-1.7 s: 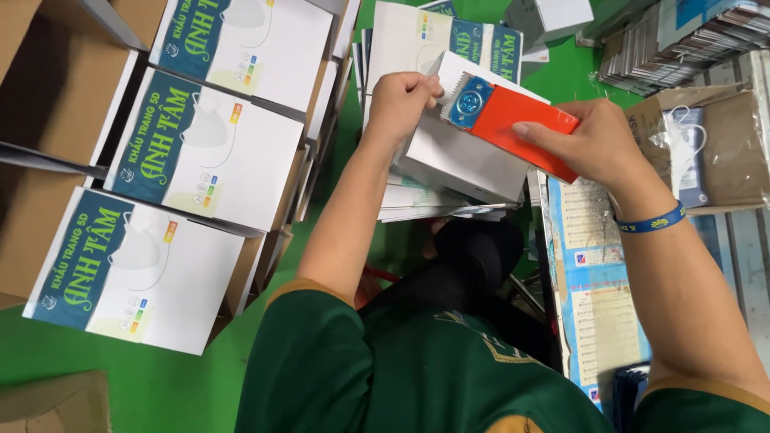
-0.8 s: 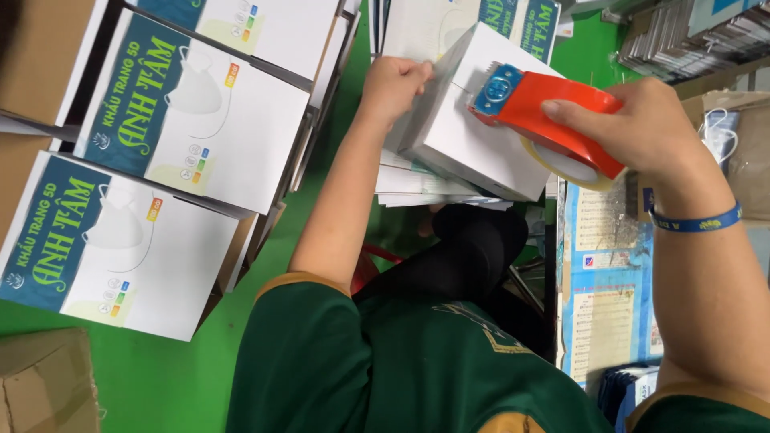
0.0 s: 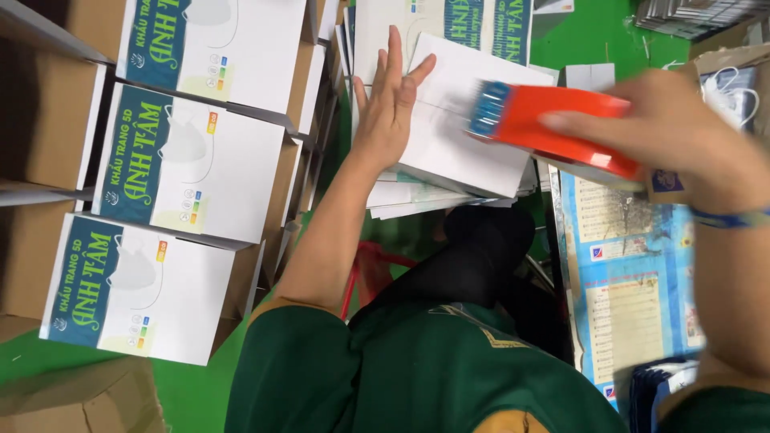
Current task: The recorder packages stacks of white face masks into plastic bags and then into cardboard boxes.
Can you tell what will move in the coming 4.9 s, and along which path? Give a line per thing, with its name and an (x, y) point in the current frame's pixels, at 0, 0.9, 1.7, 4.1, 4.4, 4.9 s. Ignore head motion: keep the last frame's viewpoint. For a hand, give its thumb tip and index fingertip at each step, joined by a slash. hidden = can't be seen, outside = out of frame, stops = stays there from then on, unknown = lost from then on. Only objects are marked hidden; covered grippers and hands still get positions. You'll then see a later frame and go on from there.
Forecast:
orange tape dispenser: (559, 127) (666, 90) outside stops
white cardboard mask box: (463, 118) (452, 118) (467, 134) outside (437, 64) (435, 42)
left hand: (410, 83)/(395, 29) (418, 72)/(411, 25) (423, 96)/(428, 64) outside (524, 22)/outside (445, 187)/(499, 157)
right hand: (564, 125)/(605, 134) (654, 61)/(693, 72) (554, 136)/(592, 100) (695, 219)/(723, 179) (553, 3)/outside (554, 21)/(546, 43)

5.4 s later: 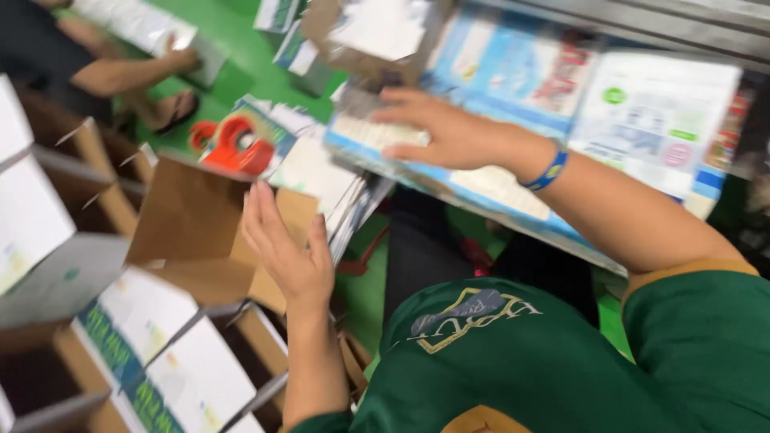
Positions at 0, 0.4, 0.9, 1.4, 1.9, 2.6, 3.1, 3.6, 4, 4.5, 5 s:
white cardboard mask box: (214, 235) (239, 217) stops
stack of white face masks: hidden outside outside (498, 158) (520, 183) (607, 253) (628, 228) (603, 185) (617, 245) hidden hidden
white and blue plastic mask bag: (650, 120) (650, 120) (650, 120) (650, 120) (650, 120) (651, 140) (720, 146) outside (645, 236) (653, 268) (577, 135)
left hand: (327, 216)/(273, 182) outside outside (491, 180)/(484, 127) (494, 203)/(489, 160) (599, 240)/(614, 196) (616, 223)/(635, 194) (616, 178)/(615, 170) (579, 258)/(599, 238) (574, 265)/(576, 231) (547, 112)/(549, 91)
right hand: (393, 156)/(376, 116) outside outside (492, 181)/(497, 146) (503, 214)/(513, 172) (631, 181)/(640, 180) (671, 147)/(657, 137) (643, 196)/(666, 160) (580, 272)/(570, 237) (598, 271)/(597, 263) (705, 127)/(710, 109)

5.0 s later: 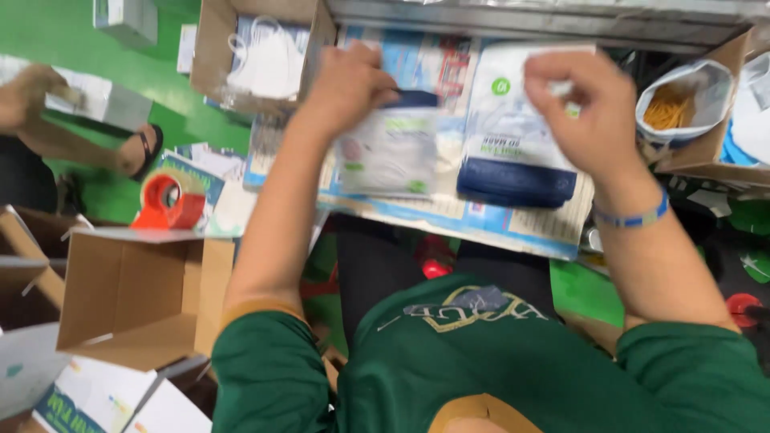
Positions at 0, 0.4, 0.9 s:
white and blue plastic mask bag: (387, 144) outside outside
left hand: (404, 101)/(399, 79) outside outside
right hand: (535, 83)/(534, 65) outside outside

